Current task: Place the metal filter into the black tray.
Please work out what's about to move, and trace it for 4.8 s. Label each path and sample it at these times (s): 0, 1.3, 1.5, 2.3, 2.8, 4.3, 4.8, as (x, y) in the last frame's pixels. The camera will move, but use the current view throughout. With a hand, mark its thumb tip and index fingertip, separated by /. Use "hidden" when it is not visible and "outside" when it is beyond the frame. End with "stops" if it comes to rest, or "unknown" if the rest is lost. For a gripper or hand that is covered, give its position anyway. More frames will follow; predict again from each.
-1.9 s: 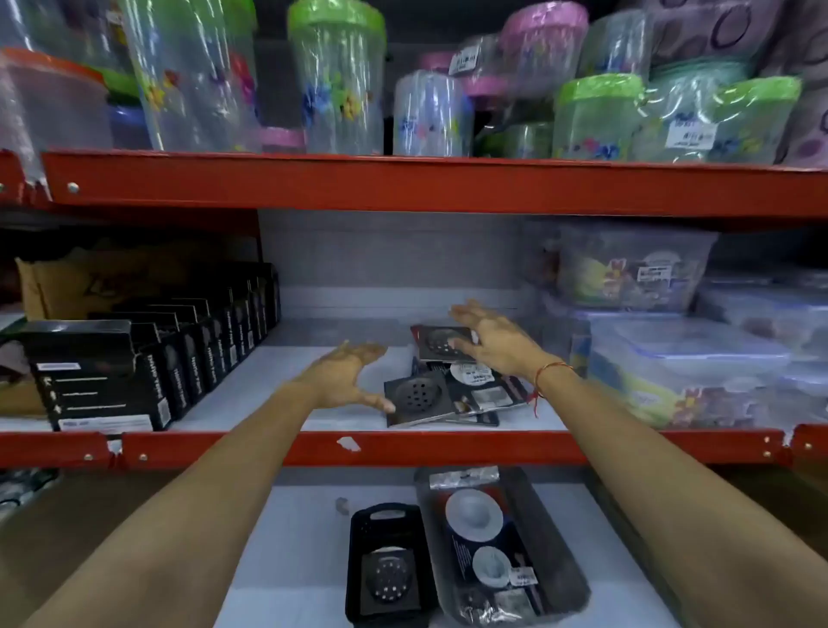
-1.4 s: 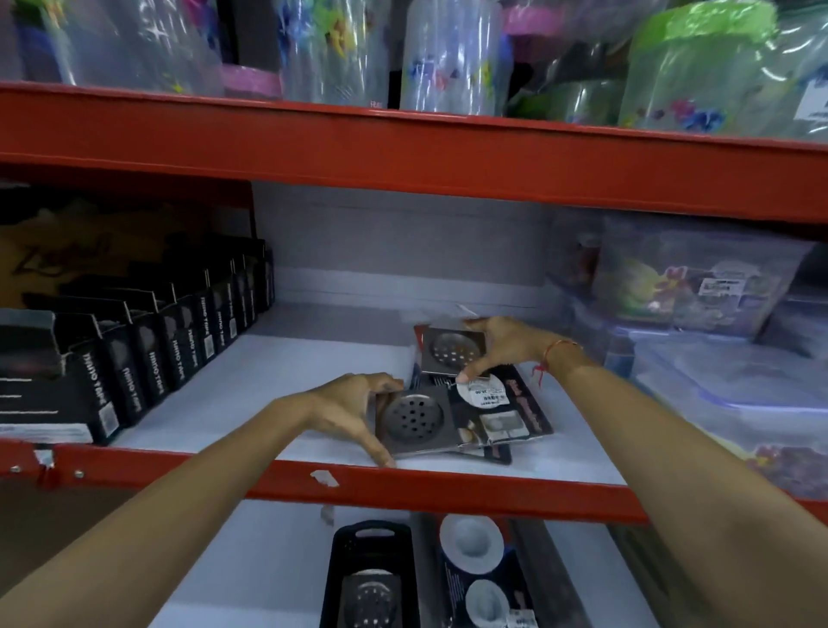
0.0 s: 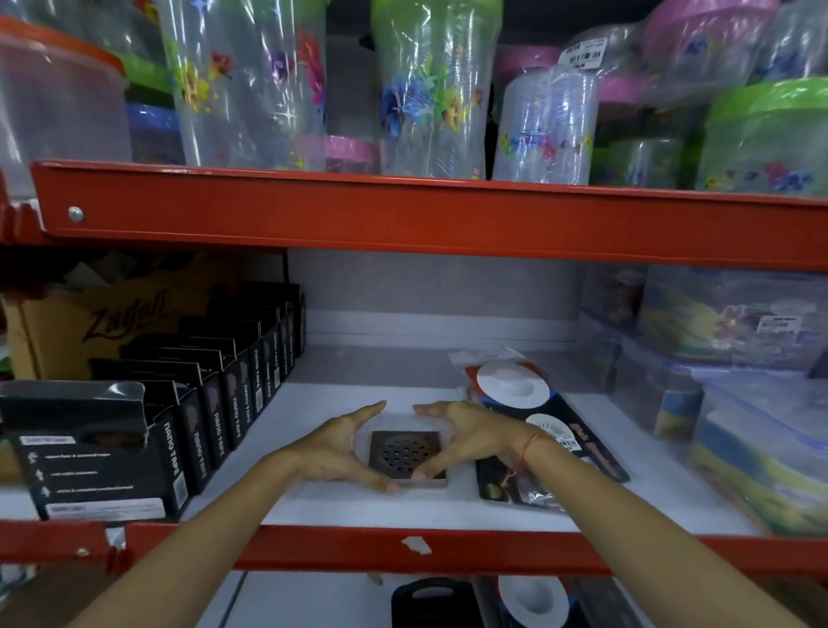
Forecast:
square metal drain filter: (406, 454) (409, 455) (409, 455) (409, 455) (404, 457) outside outside
plastic-wrapped pack of white filters: (543, 425) (541, 421) (549, 422) (564, 426) stops
left hand: (399, 492)/(384, 399) (568, 511)/(529, 417) (574, 508)/(536, 417) (389, 496)/(365, 432) (359, 488)/(354, 473) (344, 488)/(354, 468) (338, 496)/(356, 464)
right hand: (417, 476)/(416, 405) (591, 481)/(582, 407) (593, 476)/(591, 410) (505, 481)/(503, 426) (408, 480)/(408, 425) outside/(438, 620) outside/(423, 614)

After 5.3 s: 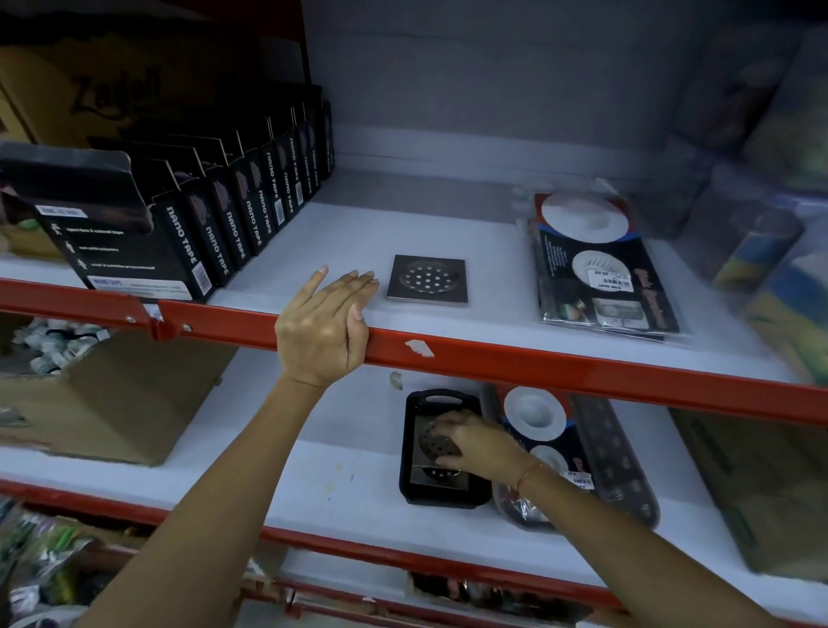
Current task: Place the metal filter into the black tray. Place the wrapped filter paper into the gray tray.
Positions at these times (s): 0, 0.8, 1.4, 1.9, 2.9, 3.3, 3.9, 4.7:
square metal drain filter: (428, 280) (428, 279) (444, 290) (446, 423) (437, 434) (435, 436) (445, 447) (445, 447)
left hand: (350, 296)/(369, 276) (347, 295)/(367, 279) (349, 296)/(367, 280) (349, 297)/(361, 292) (349, 299)/(367, 281) (348, 298)/(366, 281) (370, 287)/(376, 299) (528, 243)/(537, 243)
right hand: (437, 457)/(432, 428) (424, 294)/(423, 251) (435, 323)/(440, 248) (451, 495)/(427, 373) (442, 467)/(438, 419) (436, 462)/(446, 438) (500, 413)/(490, 401) (650, 254)/(651, 254)

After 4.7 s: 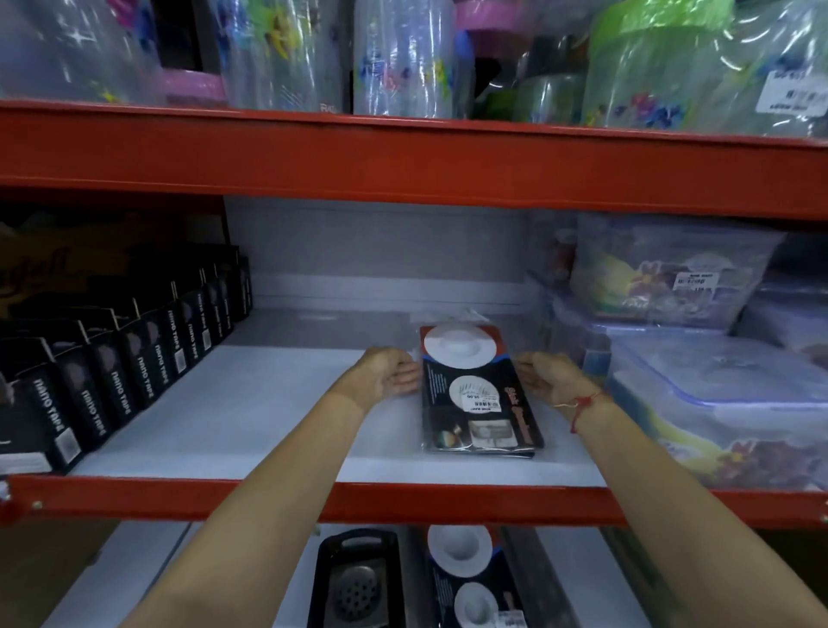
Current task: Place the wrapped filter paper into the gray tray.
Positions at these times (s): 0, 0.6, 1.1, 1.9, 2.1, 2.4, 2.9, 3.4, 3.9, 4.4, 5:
plastic-wrapped pack of white filters: (472, 387) (493, 413) outside outside outside (478, 626) outside stops
plastic-wrapped pack of white filters: hidden hidden (464, 388) (464, 388) (464, 388) (464, 388) (464, 388) (464, 388) (473, 389) (529, 578) outside
left hand: (409, 364)/(417, 363) (421, 387)/(419, 357) outside/(422, 572) (390, 570)/(413, 599) (396, 550)/(418, 585) (413, 553)/(420, 580) (457, 543)/(482, 543) (409, 369)/(411, 361) (425, 402)/(420, 373) (452, 608)/(451, 484) outside
right hand: (513, 364)/(511, 365) (542, 382)/(537, 358) outside/(589, 613) (549, 604)/(540, 609) (542, 571)/(538, 576) (524, 575)/(522, 579) (507, 531)/(486, 504) (520, 374)/(517, 370) (540, 391)/(540, 377) (628, 588)/(599, 515) outside

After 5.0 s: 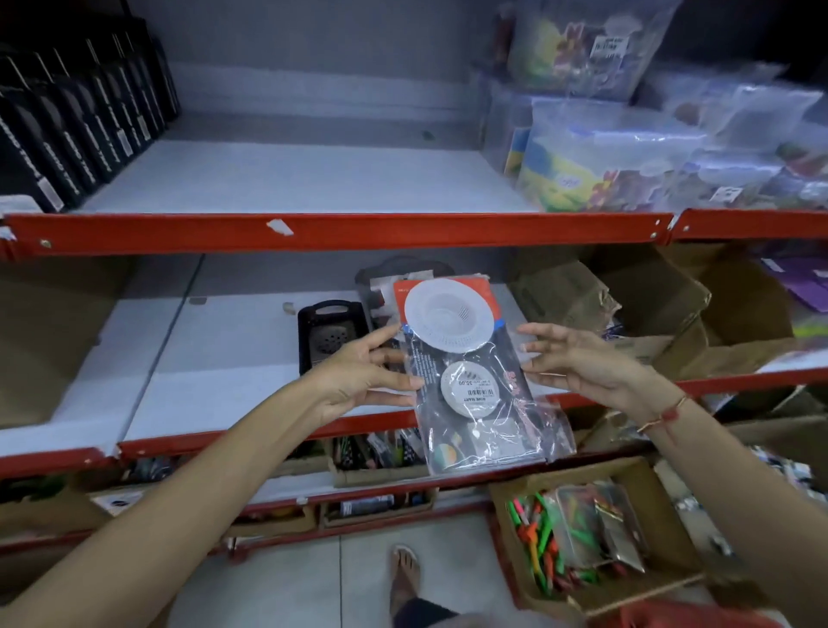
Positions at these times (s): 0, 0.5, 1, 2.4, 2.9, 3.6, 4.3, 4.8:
plastic-wrapped pack of white filters: (467, 373) (446, 344) (433, 334) (436, 340) (428, 333) (416, 342) stops
small black tray: (333, 338) (333, 338) (333, 338) (333, 338) (333, 338) (333, 338) (332, 341) (333, 369)
gray perforated tray: (409, 304) (409, 304) (409, 304) (409, 304) (409, 304) (409, 304) (428, 240) (435, 308)
left hand: (417, 389)/(410, 326) (402, 335)/(407, 330) (342, 333)/(345, 329) (401, 391)/(404, 322) (414, 375)/(414, 315) (406, 346)/(393, 327) (358, 369)/(347, 389) (370, 408)/(355, 390)
right hand: (530, 371)/(515, 336) (497, 340)/(490, 329) (438, 299)/(430, 294) (433, 389)/(416, 307) (446, 362)/(423, 315) (430, 350)/(423, 311) (401, 360)/(400, 365) (404, 408)/(405, 395)

